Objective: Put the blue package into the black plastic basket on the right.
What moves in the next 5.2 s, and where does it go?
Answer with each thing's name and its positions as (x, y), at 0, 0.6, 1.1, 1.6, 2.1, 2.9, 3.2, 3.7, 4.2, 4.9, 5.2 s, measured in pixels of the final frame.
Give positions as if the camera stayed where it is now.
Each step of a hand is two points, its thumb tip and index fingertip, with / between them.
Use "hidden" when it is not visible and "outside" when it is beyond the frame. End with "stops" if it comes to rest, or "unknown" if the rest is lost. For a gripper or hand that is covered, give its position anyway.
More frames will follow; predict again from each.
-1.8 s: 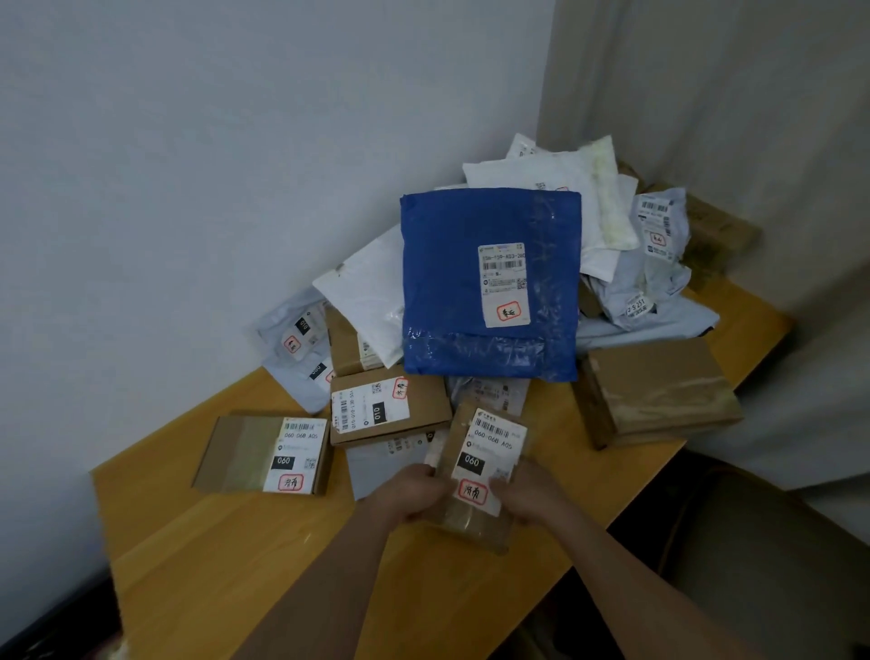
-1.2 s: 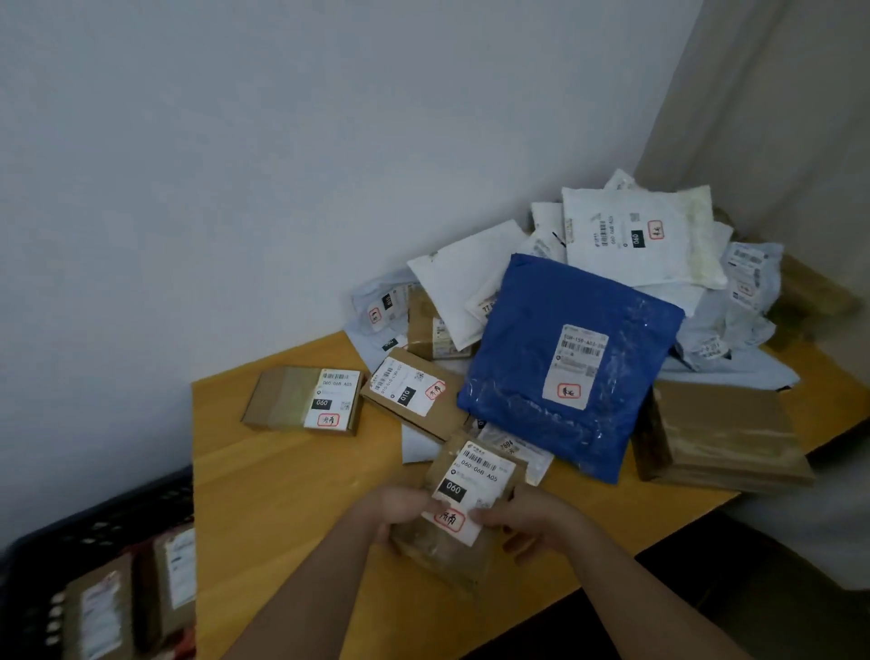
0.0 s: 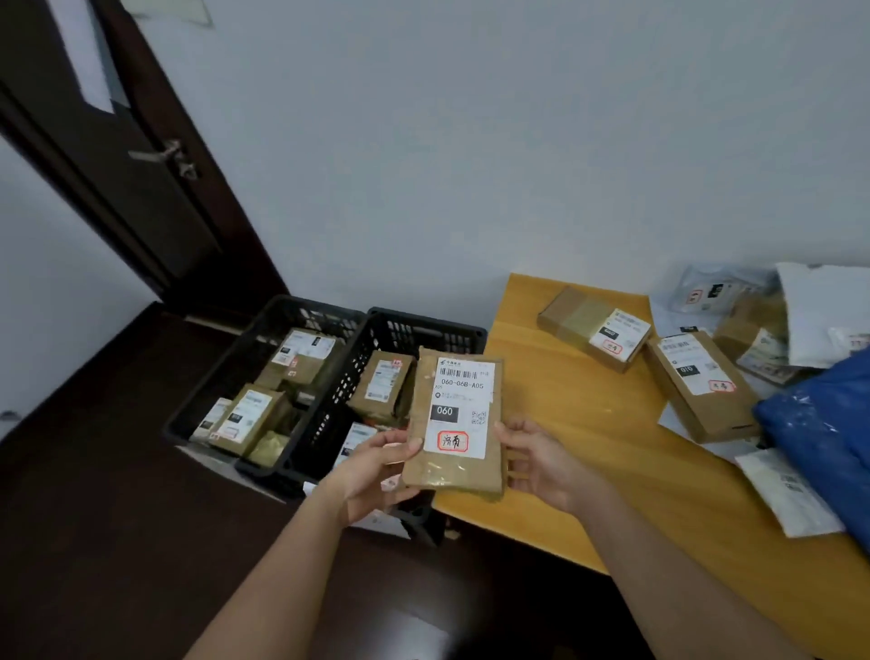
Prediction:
tape-wrapped cardboard box with 060 label: (455, 422) (272, 461) (227, 405) (264, 362) (292, 354) (290, 342) stops
left hand: (426, 445)/(420, 441) (212, 479)/(224, 481) (185, 407)/(188, 406) (217, 351)/(222, 346) (249, 349)/(254, 350) (244, 366)/(263, 349) (242, 353)/(253, 335) (284, 344)/(286, 314) (383, 332)/(396, 296) (520, 346)/(540, 304) (587, 371)/(596, 336)
right hand: (488, 430)/(501, 434) (261, 448)/(285, 440) (225, 378)/(225, 386) (263, 341)/(268, 348) (282, 343)/(299, 338) (275, 349)/(291, 335) (273, 353)/(295, 335) (309, 359)/(335, 323) (414, 375)/(450, 344) (568, 399)/(617, 370) (653, 422)/(693, 388)

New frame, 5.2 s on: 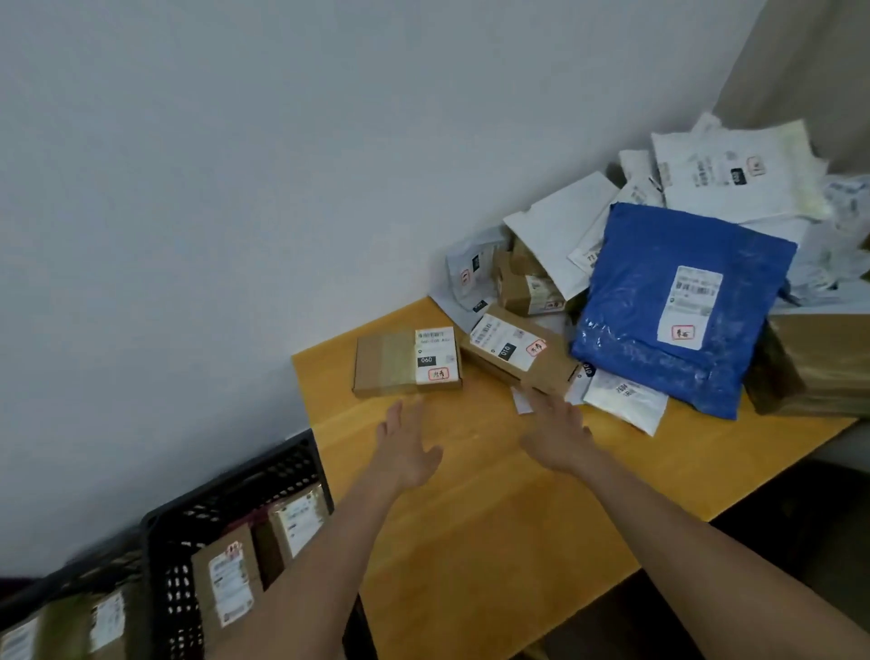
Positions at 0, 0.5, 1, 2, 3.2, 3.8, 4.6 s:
plain cardboard box with 010 label: (519, 351) (519, 351) (514, 349) (473, 425) outside outside outside
left hand: (439, 442)/(420, 394) (471, 429)/(444, 397) (478, 425)/(454, 401) (474, 462)/(439, 442) outside outside outside
right hand: (521, 437)/(525, 379) (530, 426)/(519, 379) (532, 385)/(530, 347) (499, 473)/(508, 431) outside outside outside

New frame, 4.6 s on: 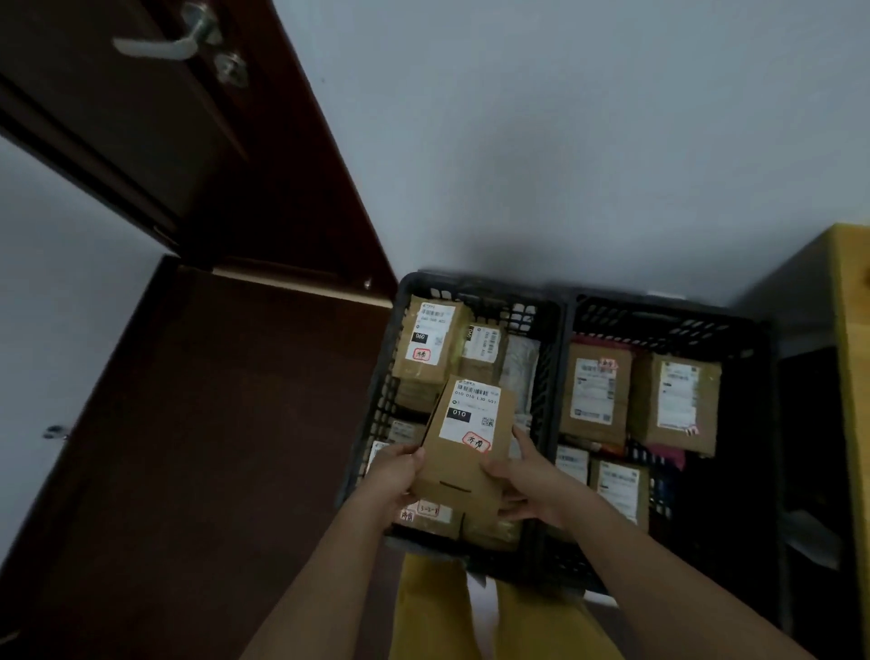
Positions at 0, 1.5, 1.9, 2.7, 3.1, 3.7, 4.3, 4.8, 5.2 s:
plain cardboard box with 010 label: (465, 444) (492, 364) (522, 360) (516, 358) (513, 355) (518, 356) (440, 344) (425, 339) (428, 337)
left hand: (421, 452)/(426, 447) (442, 394)/(455, 366) (444, 392)/(454, 368) (443, 389)/(455, 368) (447, 389)/(456, 370) (446, 389)/(456, 368) (411, 356)/(416, 335) (416, 385)/(431, 345) (416, 416)/(410, 366)
right hand: (481, 463)/(509, 424) (494, 397)/(525, 365) (510, 404)/(528, 361) (504, 397)/(520, 364) (497, 395)/(513, 361) (495, 391)/(525, 360) (445, 388)/(467, 351) (438, 387)/(455, 350) (478, 436)/(496, 390)

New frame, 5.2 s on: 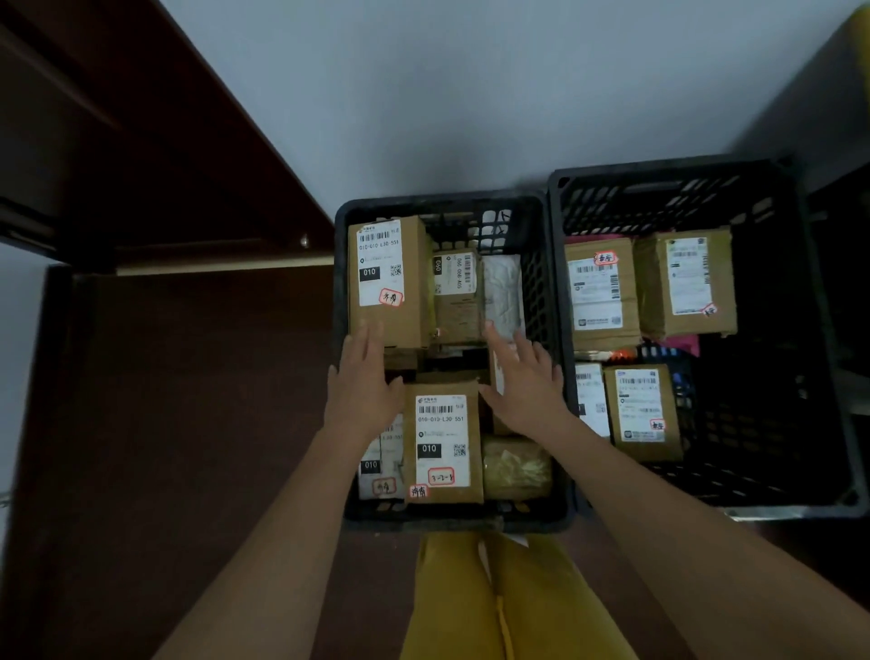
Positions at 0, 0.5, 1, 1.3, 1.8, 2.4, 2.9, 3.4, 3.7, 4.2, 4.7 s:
left hand: (399, 375)/(376, 316) (427, 462)/(375, 371) (664, 570)/(627, 432) outside outside outside outside outside outside outside outside
right hand: (480, 380)/(490, 319) (553, 462)/(585, 380) (857, 623)/outside outside unknown

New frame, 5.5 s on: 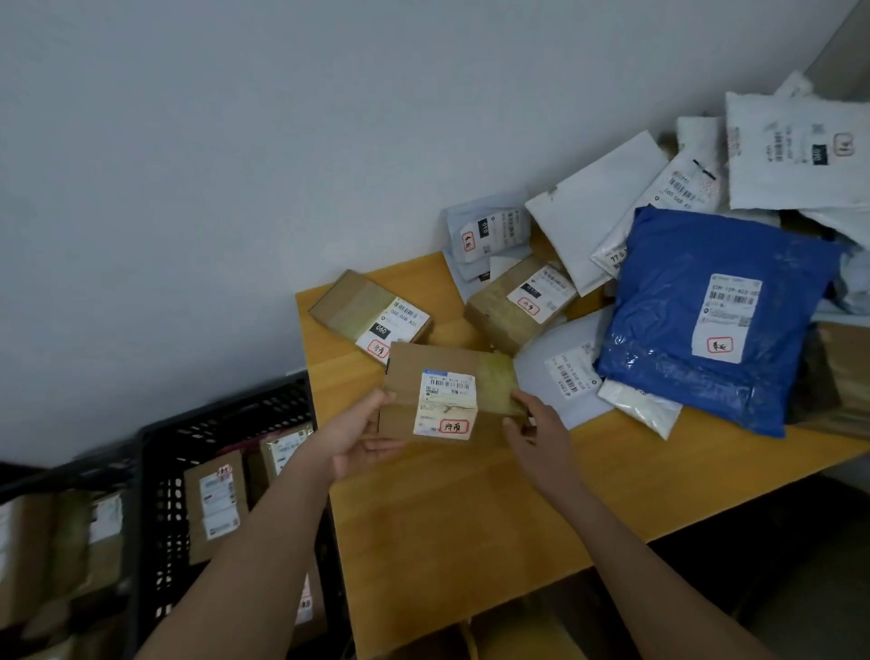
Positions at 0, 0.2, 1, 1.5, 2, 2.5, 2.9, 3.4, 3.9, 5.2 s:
long cardboard box with label folded over its edge: (449, 395) (447, 424) (447, 504) outside outside outside outside (14, 564) (105, 522) (137, 521)
left hand: (400, 397)/(395, 404) (395, 402)/(395, 422) (384, 518)/(395, 534) outside outside outside outside outside (29, 601)/(10, 560) outside
right hand: (506, 418)/(512, 388) (507, 412)/(508, 394) (512, 460)/(500, 442) outside/(325, 630) outside outside outside outside/(29, 547) (98, 567)/(104, 516) outside/(32, 614)

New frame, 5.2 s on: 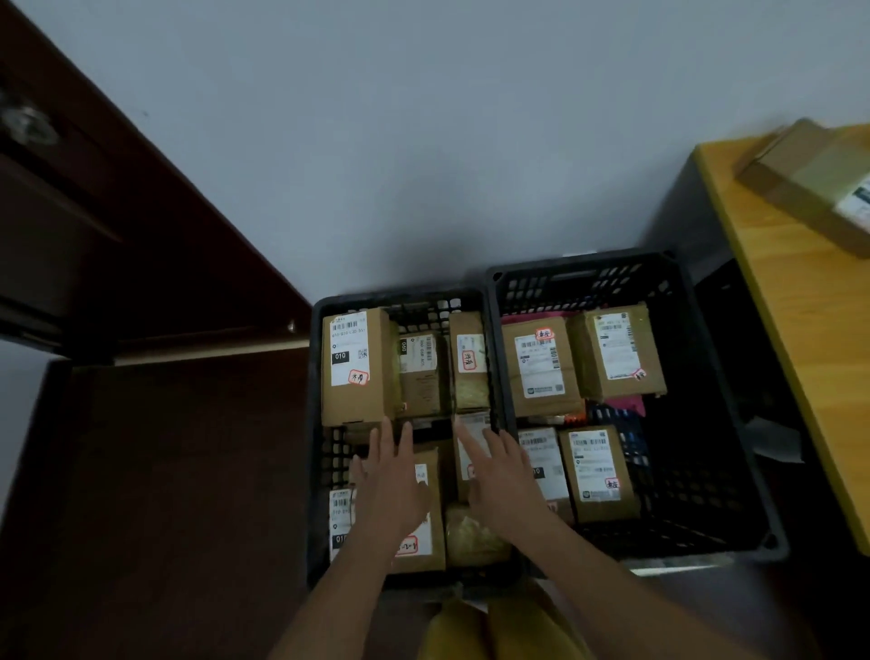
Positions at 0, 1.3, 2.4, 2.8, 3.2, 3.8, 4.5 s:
left hand: (423, 478)/(401, 416) outside outside outside outside outside outside
right hand: (475, 482)/(461, 415) outside outside outside outside outside outside

